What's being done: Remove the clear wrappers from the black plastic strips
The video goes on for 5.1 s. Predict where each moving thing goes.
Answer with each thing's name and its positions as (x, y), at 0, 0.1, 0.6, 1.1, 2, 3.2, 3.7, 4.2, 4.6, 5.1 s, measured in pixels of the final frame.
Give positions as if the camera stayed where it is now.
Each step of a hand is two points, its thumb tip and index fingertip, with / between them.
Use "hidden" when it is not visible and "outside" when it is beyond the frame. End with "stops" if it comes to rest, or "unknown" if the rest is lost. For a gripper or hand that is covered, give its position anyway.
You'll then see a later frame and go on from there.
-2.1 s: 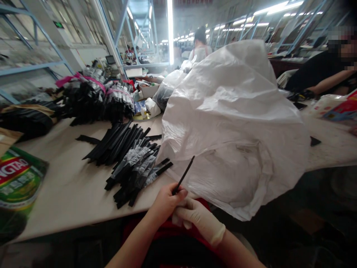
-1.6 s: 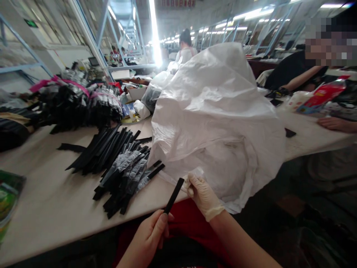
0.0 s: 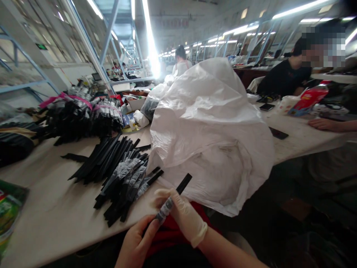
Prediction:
black plastic strip: (169, 204) (166, 203) (121, 177) hidden hidden hidden hidden hidden hidden hidden
bunch of black plastic strips: hidden hidden hidden hidden hidden (107, 161) (94, 167) (102, 192) (137, 202) (142, 201)
clear plastic wrapper: (165, 211) (161, 211) (122, 172) hidden hidden hidden hidden hidden hidden hidden
clear plastic wrapper: hidden hidden hidden (196, 171) (182, 199) hidden hidden (183, 172) (171, 174) (167, 176)
left hand: (159, 222)/(162, 227) (152, 219)/(155, 221) (121, 172)/(119, 170) (172, 192)/(177, 190) (180, 189)/(181, 194) (110, 162)/(108, 160) (100, 164)/(99, 164) (109, 190)/(108, 196) (140, 214)/(140, 219) (139, 218)/(140, 221)
right hand: (178, 187)/(161, 191) (169, 193)/(156, 195) (193, 161)/(195, 163) (192, 173)/(196, 182) (181, 195)/(185, 206) unknown

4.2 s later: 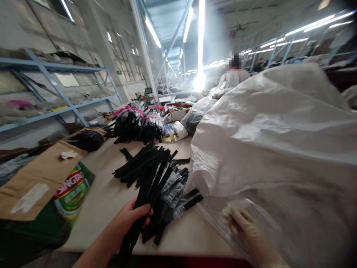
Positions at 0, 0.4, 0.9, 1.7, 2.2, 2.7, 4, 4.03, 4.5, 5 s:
bunch of black plastic strips: (145, 203) (176, 229) (181, 228) (182, 227) (176, 227) (171, 227) (172, 224) (171, 225) (166, 231) (172, 236)
clear plastic wrapper: (234, 210) (219, 208) (214, 209) (220, 215) (212, 221) (221, 211) (222, 214) (224, 213) (218, 219) (211, 217)
left hand: (152, 204)/(148, 207) (182, 251)/(178, 253) (177, 251)/(177, 255) (171, 247)/(174, 239) (175, 249)/(176, 250) (171, 245)/(170, 249) (174, 248)/(174, 247) (172, 248)/(173, 248) (165, 257)/(166, 251) (170, 262)/(171, 257)
right hand: (224, 209)/(222, 212) (218, 202)/(214, 211) (216, 205)/(211, 214) (213, 210)/(207, 221) (198, 224)/(200, 238) (196, 225)/(198, 250) (204, 229)/(205, 241) (209, 221)/(208, 230) (213, 213)/(208, 208) (214, 207)/(214, 206)

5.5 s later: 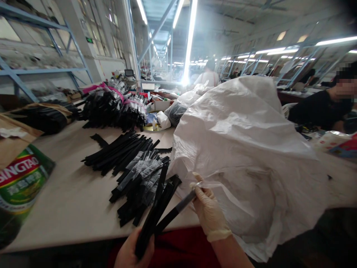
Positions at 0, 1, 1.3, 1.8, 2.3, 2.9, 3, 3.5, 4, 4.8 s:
bunch of black plastic strips: (155, 214) (152, 209) (147, 203) (136, 165) (154, 180) (179, 201) (177, 202) (162, 203) (153, 208) (167, 223)
clear plastic wrapper: (191, 196) (178, 205) (173, 208) hidden hidden hidden hidden hidden hidden hidden
clear plastic wrapper: hidden hidden hidden hidden hidden (188, 221) (187, 214) (177, 218) (194, 219) (216, 193)
left hand: (152, 235)/(154, 231) (156, 224)/(154, 221) (155, 222)/(152, 223) (139, 171)/(135, 174) unknown

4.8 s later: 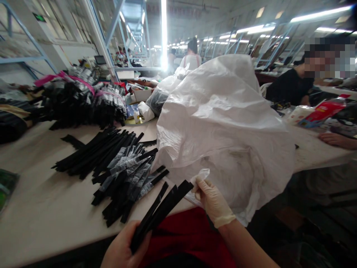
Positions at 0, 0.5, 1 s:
bunch of black plastic strips: (155, 216) (149, 209) (140, 211)
clear plastic wrapper: (199, 178) (181, 190) (175, 187)
left hand: (149, 233)/(150, 232) (157, 219)/(157, 212) (152, 215)/(152, 222)
right hand: (197, 178)/(195, 188) (171, 199)/(171, 211) (166, 200)/(165, 210)

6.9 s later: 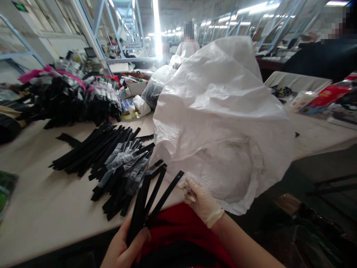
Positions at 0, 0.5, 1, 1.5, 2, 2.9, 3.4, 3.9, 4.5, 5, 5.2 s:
bunch of black plastic strips: (144, 208) (141, 222) (142, 225) (141, 226) (140, 228) (147, 204) (108, 178) (106, 169) (131, 206) (133, 207) (135, 208)
clear plastic wrapper: (187, 184) (186, 184) (187, 185) (187, 187) (190, 191) (164, 195) hidden hidden hidden hidden hidden
left hand: (144, 225)/(145, 217) (138, 240)/(141, 226) (137, 240)/(142, 230) (137, 242)/(140, 235) (134, 244)/(136, 238) (148, 219)/(147, 216) (115, 185)/(114, 187) (116, 175)/(114, 179) (131, 218)/(130, 219) (133, 219)/(134, 218) (133, 220)/(135, 218)

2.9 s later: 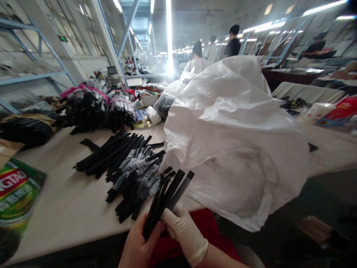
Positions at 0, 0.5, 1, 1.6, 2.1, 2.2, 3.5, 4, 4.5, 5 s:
bunch of black plastic strips: (158, 208) (124, 180) (123, 172) (144, 208) (145, 210) (147, 211) (144, 195) hidden hidden (183, 195)
clear plastic wrapper: hidden hidden (182, 182) (186, 182) (187, 181) (188, 180) (159, 196) hidden hidden hidden
left hand: (158, 223)/(157, 220) (130, 187)/(129, 189) (131, 177)/(129, 181) (143, 220)/(142, 221) (145, 221)/(145, 221) (145, 222)/(145, 221) (147, 200)/(144, 201) unknown

